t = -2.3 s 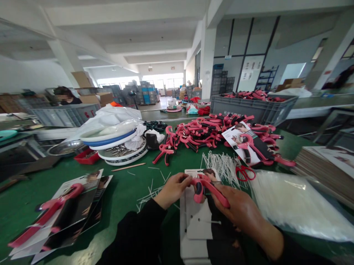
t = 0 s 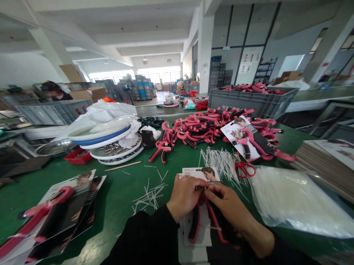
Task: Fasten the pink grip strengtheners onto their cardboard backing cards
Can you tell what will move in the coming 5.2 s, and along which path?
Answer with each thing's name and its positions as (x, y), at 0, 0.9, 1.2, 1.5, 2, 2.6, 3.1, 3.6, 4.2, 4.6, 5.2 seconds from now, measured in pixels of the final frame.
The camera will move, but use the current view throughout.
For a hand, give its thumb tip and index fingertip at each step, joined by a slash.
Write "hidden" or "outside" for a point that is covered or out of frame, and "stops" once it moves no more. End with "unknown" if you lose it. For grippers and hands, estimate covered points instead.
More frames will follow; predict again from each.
pink grip strengthener: (204, 202) (208, 209) (200, 210) (201, 208) (201, 211) (204, 215) (202, 214) (203, 213) (201, 214) (202, 213) (201, 210)
printed cardboard backing card: (205, 214) (207, 220) (204, 220) (202, 218) (203, 220) (206, 223) (206, 219) stops
white zip tie: hidden hidden hidden hidden hidden hidden hidden (189, 233) (203, 233) stops
left hand: (203, 187)/(210, 188) (201, 196)/(205, 201) (199, 214)/(197, 201) (199, 203)/(198, 201) (205, 213)/(196, 201) (205, 207)/(201, 202) (181, 235)/(184, 232) (190, 236)/(196, 237) (193, 237)/(202, 230) (195, 238)/(203, 231) (204, 239)/(206, 234)
right hand: (205, 190)/(207, 199) (202, 202)/(201, 203) (203, 197)/(199, 201) (208, 216)/(202, 221) (207, 224)/(207, 234) (218, 227)/(212, 224) (228, 245)/(222, 247) outside/(211, 264) (208, 236)/(206, 221) (208, 233)/(205, 223) (206, 237)/(195, 216)

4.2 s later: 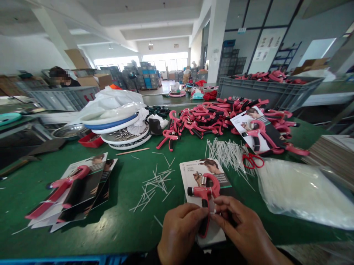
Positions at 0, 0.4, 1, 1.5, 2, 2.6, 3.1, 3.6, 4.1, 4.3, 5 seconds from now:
white zip tie: (211, 213) (211, 212) (213, 214) (219, 215) hidden hidden hidden hidden hidden hidden hidden
white zip tie: (210, 193) (210, 193) hidden hidden hidden (210, 197) (205, 200) (210, 199) (208, 198) (209, 199) (211, 202)
left hand: (201, 215)/(209, 210) (202, 216)/(211, 211) (212, 218)/(213, 214) (216, 220)/(219, 221) (212, 233)/(219, 214) (200, 214)/(210, 207) (196, 208)/(205, 199) (203, 215)/(204, 214) (197, 212)/(202, 217) (198, 217)/(203, 217) (204, 217)/(209, 209)
right hand: (215, 215)/(213, 203) (215, 213)/(212, 205) (212, 217)/(203, 198) (219, 216)/(223, 229) (230, 223)/(233, 237) (215, 212)/(208, 211) (209, 218)/(210, 217) (214, 221)/(218, 223) (210, 228)/(207, 235) (210, 221)/(207, 234) (216, 232)/(215, 240)

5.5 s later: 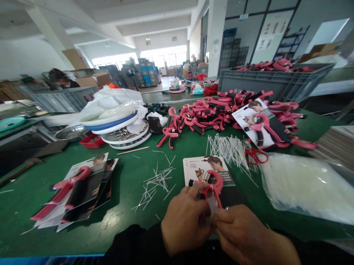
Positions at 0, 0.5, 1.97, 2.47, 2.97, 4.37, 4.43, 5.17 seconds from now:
red scissors: (255, 156) (255, 156) (272, 172) (248, 215) (211, 213) (220, 216) (221, 217) (231, 221)
white zip tie: hidden hidden (222, 217) (222, 217) hidden hidden hidden (205, 219)
white zip tie: (213, 199) (214, 198) (210, 186) (210, 186) hidden hidden hidden hidden
left hand: (204, 220)/(208, 218) (208, 219)/(209, 202) (198, 222)/(201, 210) (204, 215)/(212, 213) (196, 214)/(198, 205) (200, 215)/(205, 211) (202, 216)/(206, 214) (208, 232)/(214, 230)
right hand: (220, 230)/(220, 241) (225, 234)/(230, 245) (269, 163)/(263, 163) (245, 220)/(234, 204) (212, 211)/(203, 193) (211, 217)/(210, 206) (212, 217)/(212, 207) (232, 244)/(233, 230)

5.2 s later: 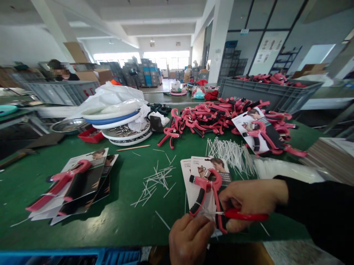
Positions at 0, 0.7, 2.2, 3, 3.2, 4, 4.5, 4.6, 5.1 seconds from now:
pink grip strengthener: (208, 189) (208, 189) (209, 188) (208, 186) (208, 187) (207, 187) (196, 186) (186, 184) (110, 187)
printed cardboard backing card: (213, 194) (213, 193) (215, 192) (214, 191) (214, 192) (213, 192) (202, 193) (194, 192) (117, 191)
red scissors: (233, 215) (233, 210) (239, 204) (235, 204) (234, 201) (234, 163) (239, 160) stops
left hand: (209, 227)/(215, 225) (201, 224)/(208, 227) (210, 207)/(213, 193) (205, 207)/(210, 193) (205, 206)/(209, 195) (148, 204)/(144, 200) (190, 195)/(189, 192) (171, 192)/(174, 188) (96, 194)/(97, 195)
right hand: (233, 236)/(233, 225) (234, 233)/(233, 220) (228, 215)/(247, 210) (216, 210)/(235, 212) (219, 211)/(236, 208) (234, 167)/(232, 164) (217, 179)/(216, 182) (213, 185)/(208, 180) (214, 190)/(207, 183)

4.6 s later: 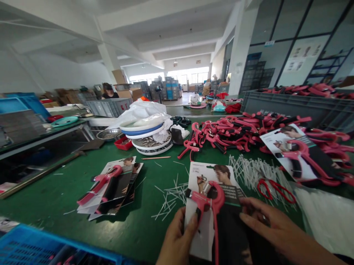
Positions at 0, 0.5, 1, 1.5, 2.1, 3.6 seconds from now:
pink grip strengthener: (208, 206) (135, 195) (132, 193) (130, 191) stops
printed cardboard backing card: (218, 217) (140, 200) (140, 197) (140, 193) stops
printed cardboard backing card: hidden (230, 217) (230, 217) (232, 215) (230, 214) (236, 222)
white zip tie: hidden hidden hidden hidden (278, 156) (276, 249)
left hand: (194, 213)/(195, 208) (125, 200)/(125, 201) unknown
right hand: (241, 214)/(234, 206) (243, 221)/(232, 209) (244, 165)/(245, 162) (240, 163)/(242, 161) (270, 162)/(268, 163) (257, 230)/(252, 227)

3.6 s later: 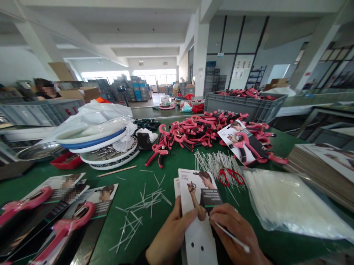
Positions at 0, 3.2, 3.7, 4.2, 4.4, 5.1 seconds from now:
printed cardboard backing card: (202, 217) (175, 225) (205, 225) (213, 227) (207, 222) (203, 221)
white zip tie: (230, 235) (191, 253) (198, 232) (200, 222) (206, 221) (206, 217)
right hand: (216, 221)/(211, 222) outside unknown

